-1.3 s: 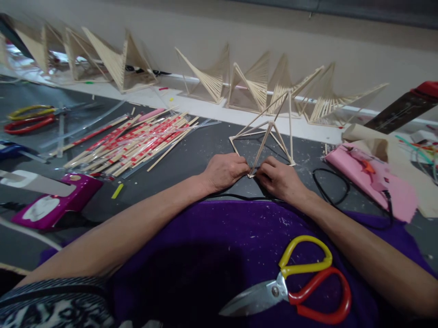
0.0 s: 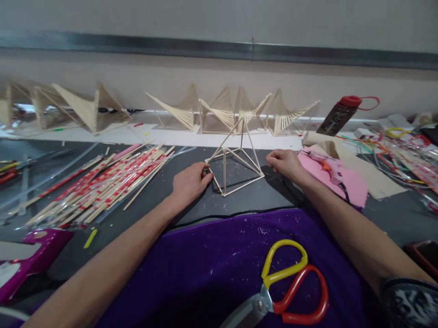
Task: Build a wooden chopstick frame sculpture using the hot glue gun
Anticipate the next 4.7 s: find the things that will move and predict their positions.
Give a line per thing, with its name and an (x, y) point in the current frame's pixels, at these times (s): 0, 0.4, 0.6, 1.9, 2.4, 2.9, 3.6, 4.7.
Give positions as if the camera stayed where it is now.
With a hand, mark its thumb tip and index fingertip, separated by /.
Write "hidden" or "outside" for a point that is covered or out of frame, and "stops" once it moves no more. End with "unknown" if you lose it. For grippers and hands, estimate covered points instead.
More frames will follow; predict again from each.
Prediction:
left hand: (210, 175)/(208, 169) (210, 166)/(206, 162) (209, 164)/(207, 160) (211, 156)/(214, 154) (210, 162)/(216, 154) (207, 185)/(211, 183) (209, 177)/(219, 178) (209, 178)/(219, 177)
right hand: (268, 160)/(265, 163) (252, 164)/(255, 165) (252, 166)/(255, 167) (253, 171)/(257, 175) (255, 168)/(258, 172) (260, 167)/(262, 169) (276, 177)/(276, 179) (410, 123)/(418, 133)

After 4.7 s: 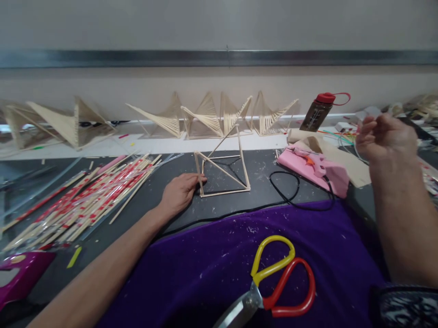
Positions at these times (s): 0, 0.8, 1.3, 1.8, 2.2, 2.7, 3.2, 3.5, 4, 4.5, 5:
open wooden chopstick frame: (224, 168) (224, 168) (224, 168) (225, 169) (226, 169) (226, 169) (228, 170) (232, 171) (236, 174) (229, 171) (223, 170)
left hand: (196, 184)/(207, 181) (195, 186)/(206, 182) (201, 169)/(200, 162) (201, 163)/(205, 161) (201, 162)/(203, 160) (203, 164)/(203, 158) (203, 163)/(203, 159) (203, 163)/(203, 160) (204, 168)/(206, 166) (197, 166)/(199, 163) (193, 168)/(194, 165)

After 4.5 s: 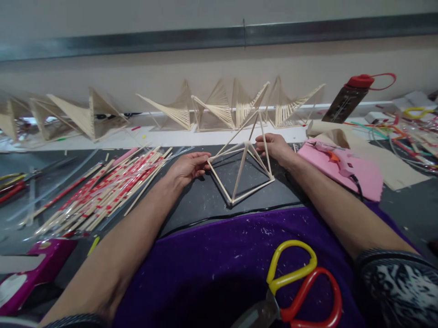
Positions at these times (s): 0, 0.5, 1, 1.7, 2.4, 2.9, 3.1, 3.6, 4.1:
open wooden chopstick frame: (243, 166) (237, 165) (239, 161) (237, 165) (232, 163) (239, 162) (243, 161) stops
left hand: (208, 160)/(210, 157) (204, 161)/(205, 158) (205, 165)/(207, 162) (207, 186)/(210, 184) (213, 189)/(216, 188) (231, 191)/(230, 191) (234, 190)/(233, 190) (242, 189)/(242, 188) (248, 183)/(250, 183)
right hand: (256, 146)/(256, 143) (266, 167)/(264, 163) (264, 159)/(262, 160) (238, 152)/(237, 149) (269, 120)/(268, 121) (263, 194)/(257, 195) (258, 187)/(252, 187) (267, 185)/(261, 183) (259, 187)/(258, 188)

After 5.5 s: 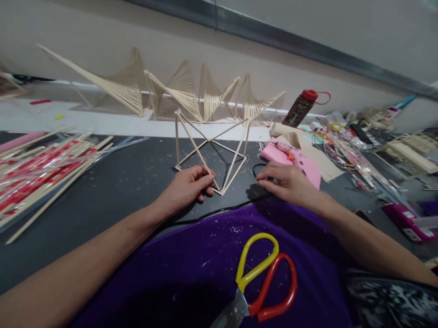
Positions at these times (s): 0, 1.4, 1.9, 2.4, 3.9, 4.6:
pink hot glue gun: (293, 156) (321, 131) (292, 172) (258, 183) (249, 185) (251, 185)
right hand: (262, 181)/(258, 181) (323, 150)/(314, 150) (300, 187)/(299, 196) (270, 202)/(274, 209) (259, 203)/(261, 200) (260, 204)/(263, 202)

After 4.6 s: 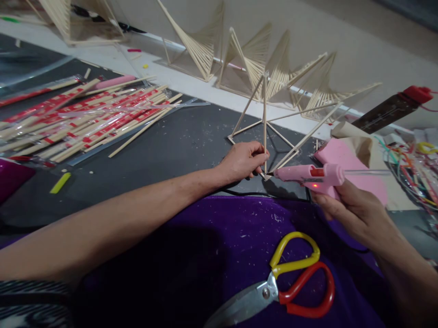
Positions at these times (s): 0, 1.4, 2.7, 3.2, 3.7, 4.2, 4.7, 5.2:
pink hot glue gun: (317, 177) (317, 177) (316, 186) (317, 184) (315, 185) (317, 183) (317, 182) (314, 176)
right hand: (317, 200)/(319, 199) (318, 199)/(327, 206) (317, 207)/(328, 213) (319, 207)/(332, 215) (317, 207)/(332, 216) (319, 206)/(326, 211) (318, 204)/(315, 198) (318, 200)/(322, 202)

